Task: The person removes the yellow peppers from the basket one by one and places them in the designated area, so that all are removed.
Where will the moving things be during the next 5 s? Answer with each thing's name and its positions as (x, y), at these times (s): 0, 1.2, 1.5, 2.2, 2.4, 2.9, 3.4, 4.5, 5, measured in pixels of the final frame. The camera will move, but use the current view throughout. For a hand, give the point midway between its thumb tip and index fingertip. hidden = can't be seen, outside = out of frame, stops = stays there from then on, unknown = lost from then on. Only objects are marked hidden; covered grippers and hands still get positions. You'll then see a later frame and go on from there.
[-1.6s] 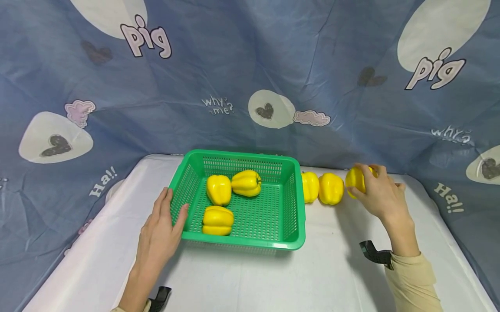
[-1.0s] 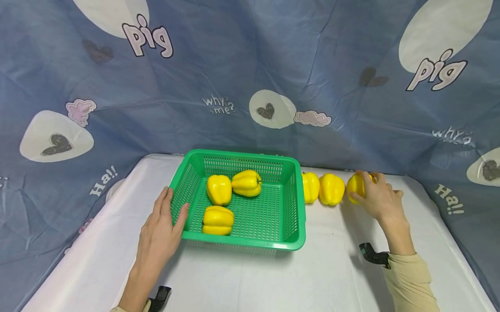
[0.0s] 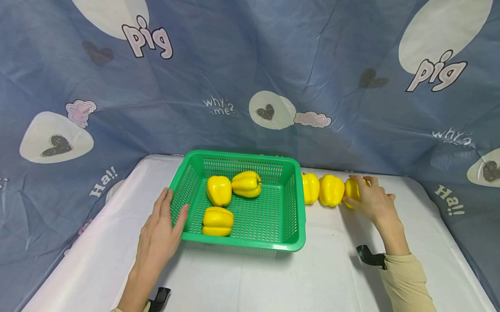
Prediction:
right hand: (341, 187) (339, 184) (328, 183) (309, 185) (301, 187) (284, 190) (261, 198) (224, 214) (213, 217)

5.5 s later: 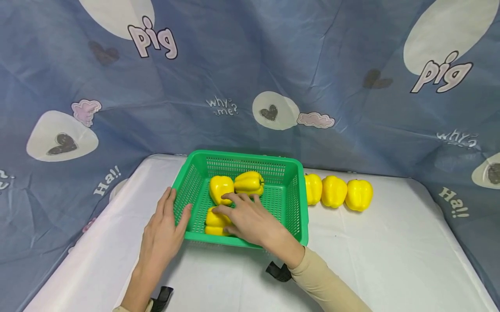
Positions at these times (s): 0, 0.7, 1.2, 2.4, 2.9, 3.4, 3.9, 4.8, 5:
yellow bell pepper: (220, 222) (221, 221) (223, 221) (232, 218) (237, 215) (248, 207) (269, 197) (314, 189) (320, 189)
right hand: (213, 220) (213, 221) (211, 224) (219, 224) (224, 219) (234, 210) (254, 197) (302, 184) (307, 185)

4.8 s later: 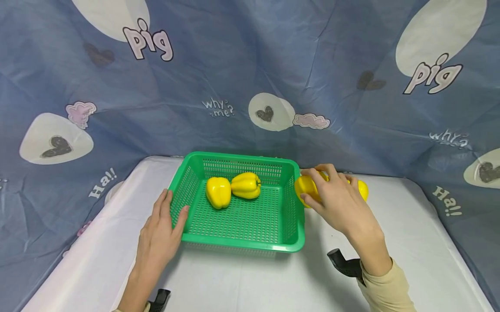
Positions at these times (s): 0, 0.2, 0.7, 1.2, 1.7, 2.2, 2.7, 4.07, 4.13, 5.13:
yellow bell pepper: (310, 189) (316, 190) (317, 198) (316, 207) (314, 214) stops
right hand: (298, 185) (303, 185) (306, 190) (303, 199) (299, 208) (300, 212) (301, 211) (297, 192) (296, 191) (252, 179)

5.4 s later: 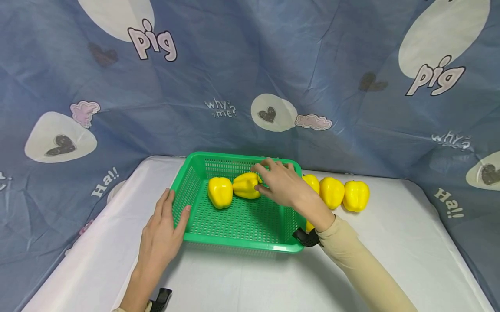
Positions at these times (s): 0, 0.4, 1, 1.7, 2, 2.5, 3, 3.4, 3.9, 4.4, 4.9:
yellow bell pepper: (248, 185) (248, 185) (248, 186) (249, 188) (251, 189) (254, 186) (262, 183) (269, 184) (279, 186) (287, 183) (294, 178)
right hand: (247, 179) (240, 177) (239, 185) (241, 187) (241, 189) (243, 187) (251, 184) (258, 184) (266, 187) (275, 183) (283, 178)

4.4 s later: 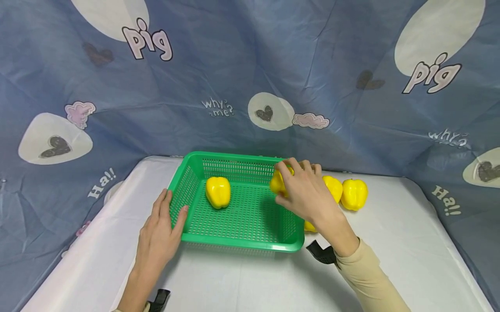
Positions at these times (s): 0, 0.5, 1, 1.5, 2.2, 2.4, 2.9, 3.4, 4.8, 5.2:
yellow bell pepper: (284, 182) (292, 178) (306, 180) (321, 187) (341, 211) (341, 217) stops
right hand: (272, 182) (280, 177) (295, 176) (310, 183) (328, 195) (327, 201) (327, 206) (325, 205) (308, 191) (293, 189)

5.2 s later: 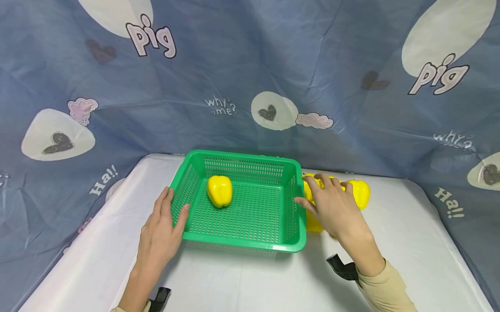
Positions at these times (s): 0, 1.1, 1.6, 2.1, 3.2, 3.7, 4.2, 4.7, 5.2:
yellow bell pepper: (220, 191) (220, 191) (220, 191) (220, 191) (220, 191) (219, 191) (221, 190) (224, 188) (230, 184)
right hand: (295, 190) (247, 187) (235, 185) (224, 183) (202, 182) (202, 188) (204, 189) (208, 189) (215, 186)

